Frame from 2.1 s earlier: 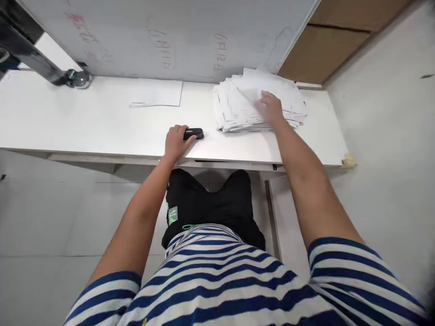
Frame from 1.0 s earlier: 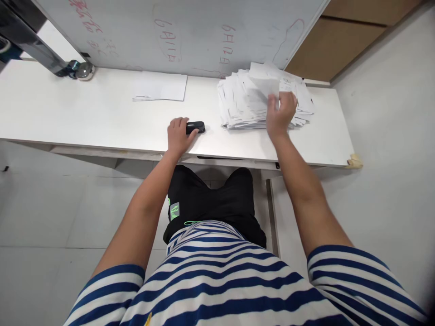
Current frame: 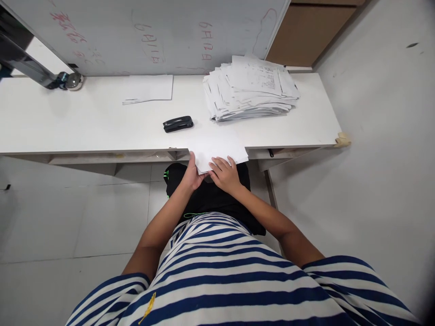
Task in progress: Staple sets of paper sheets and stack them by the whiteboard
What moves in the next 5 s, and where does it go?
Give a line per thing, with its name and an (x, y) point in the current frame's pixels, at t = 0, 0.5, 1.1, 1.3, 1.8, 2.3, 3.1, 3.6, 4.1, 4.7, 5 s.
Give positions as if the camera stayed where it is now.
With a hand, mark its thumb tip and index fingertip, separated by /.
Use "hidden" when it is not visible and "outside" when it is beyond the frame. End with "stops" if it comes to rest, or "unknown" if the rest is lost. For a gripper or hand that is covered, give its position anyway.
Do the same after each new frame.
black stapler: (178, 124) (178, 124) (178, 124) (178, 124) (178, 124) (180, 125) (182, 130) (181, 131) (184, 131) (179, 130) (174, 128)
blank white paper set: (218, 156) (218, 136) (212, 131) (213, 122) (212, 128) (224, 143) (214, 146) (212, 149) (212, 149) (239, 143) (209, 124)
left hand: (197, 152)/(206, 153) (206, 144)/(207, 141) (199, 132)/(196, 129) (197, 128)/(194, 122) (200, 133)/(197, 137) (188, 128)/(186, 120) (191, 133)/(191, 125) (199, 113)/(192, 113) (188, 107)/(187, 107) (185, 131)/(177, 122) (182, 133)/(178, 125)
right hand: (209, 174)/(205, 167) (250, 139)/(260, 120) (231, 120)/(232, 118) (232, 118)/(233, 116) (228, 133)/(229, 132) (239, 148)/(240, 146) (228, 150)/(228, 148) (226, 153)/(226, 151) (225, 153)/(226, 150) (256, 146)/(258, 143) (227, 125)/(231, 125)

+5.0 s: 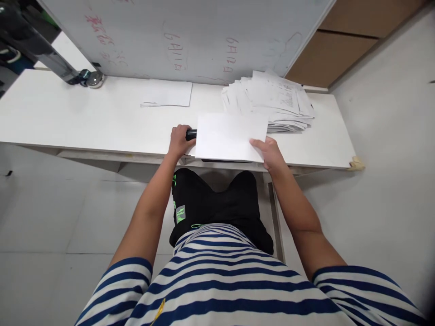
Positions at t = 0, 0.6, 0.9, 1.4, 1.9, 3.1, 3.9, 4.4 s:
blank white paper set: (230, 137) (180, 102) (165, 92) stops
lightly printed paper set: (275, 92) (275, 92) (275, 92) (275, 92) (274, 91) (269, 90) (231, 142) (226, 156)
left hand: (197, 140)/(193, 131) (199, 139)/(194, 134) (198, 138)/(191, 133) (196, 136)/(189, 131) (195, 136)/(188, 131) (196, 135)/(188, 130) (191, 143)/(200, 144) (212, 158)/(208, 161)

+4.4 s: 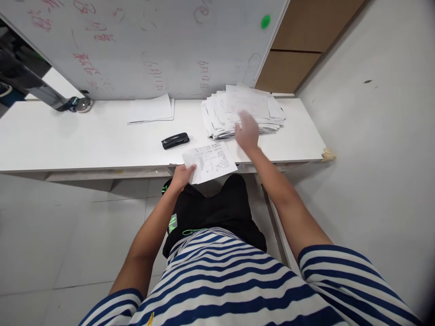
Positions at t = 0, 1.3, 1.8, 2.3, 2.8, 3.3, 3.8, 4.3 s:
lightly printed paper set: (210, 162) (217, 158) (218, 154) (215, 140) (216, 142) (221, 158) (212, 160) (209, 162)
left hand: (198, 165)/(195, 168) (205, 153)/(209, 157) (201, 159)/(200, 158) (204, 147)/(200, 141) (205, 149)/(205, 149) (182, 147)/(178, 137) (184, 153)/(180, 145) (183, 125)/(180, 131)
right hand: (233, 129)/(233, 116) (214, 176)/(208, 166) (234, 152)/(247, 131) (228, 146)/(232, 146) (227, 150)/(230, 147) (232, 161)/(234, 155) (224, 164)/(226, 158) (221, 162)/(221, 160)

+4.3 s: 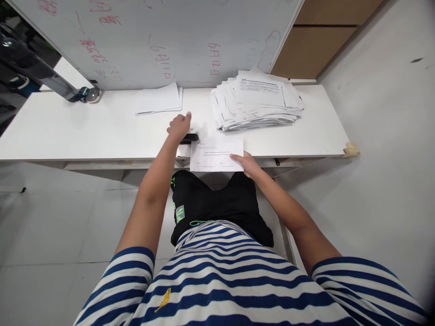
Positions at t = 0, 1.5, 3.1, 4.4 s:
lightly printed paper set: (217, 154) (248, 144) (154, 98) (159, 98)
left hand: (190, 115)/(187, 121) (191, 136)/(187, 135) (195, 138)/(188, 135) (190, 136)/(185, 131)
right hand: (229, 155)/(230, 152) (266, 145)/(266, 142) (159, 96)/(164, 92) (254, 93)/(264, 84)

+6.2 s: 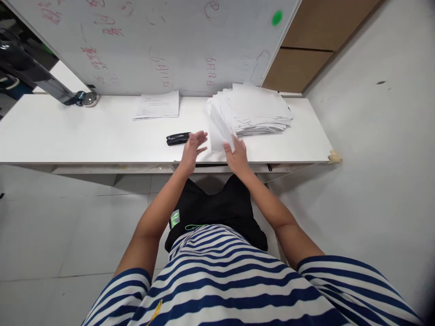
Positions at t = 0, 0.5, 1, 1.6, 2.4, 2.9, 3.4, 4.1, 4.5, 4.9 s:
paper set with dense text and bold header: (220, 129) (216, 159) (216, 169) (216, 136) (220, 140) (226, 153) (222, 158) (214, 158) stops
left hand: (191, 134)/(205, 135) (198, 159)/(198, 161) (200, 166)/(199, 167) (201, 138)/(200, 134) (205, 143)/(205, 145) (190, 145)/(183, 127) (187, 144)/(184, 139) unknown
right hand: (225, 146)/(225, 131) (208, 177)/(208, 160) (235, 169)/(233, 168) (228, 143)/(229, 140) (229, 151)/(228, 149) (237, 160)/(238, 156) (233, 164)/(233, 162) (226, 164)/(226, 162) (226, 166)/(226, 164) (224, 167)/(223, 165)

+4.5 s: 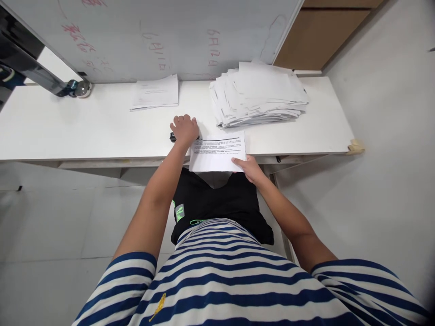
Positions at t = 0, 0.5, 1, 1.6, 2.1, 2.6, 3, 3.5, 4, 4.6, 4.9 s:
black stapler: (185, 137) (184, 137) (185, 135) (184, 134) (177, 131) stops
paper set with dense text and bold header: (218, 153) (216, 155) (223, 151) (232, 149) (169, 97) (157, 96) (154, 93) stops
plain white paper set: (264, 82) (264, 82) (264, 82) (264, 82) (264, 82) (264, 82) (264, 82) (264, 82) (268, 80) (265, 82) (235, 123)
left hand: (198, 118)/(193, 116) (197, 116)/(194, 118) (189, 138)/(186, 130) (188, 137)/(184, 130) (189, 136)/(184, 130) (190, 136)/(186, 132) (188, 135)/(183, 130) (185, 134)/(180, 128) (184, 134)/(179, 128) (181, 132)/(174, 125) (190, 138)/(182, 127)
right hand: (230, 159)/(230, 156) (228, 161)/(228, 158) (236, 156)/(236, 153) (246, 154)/(246, 149) (185, 100)/(187, 99) (170, 93)/(167, 84) (209, 96)/(209, 83) (250, 100)/(261, 92) (264, 91)/(268, 81) (265, 91)/(264, 101) (230, 139)/(231, 145)

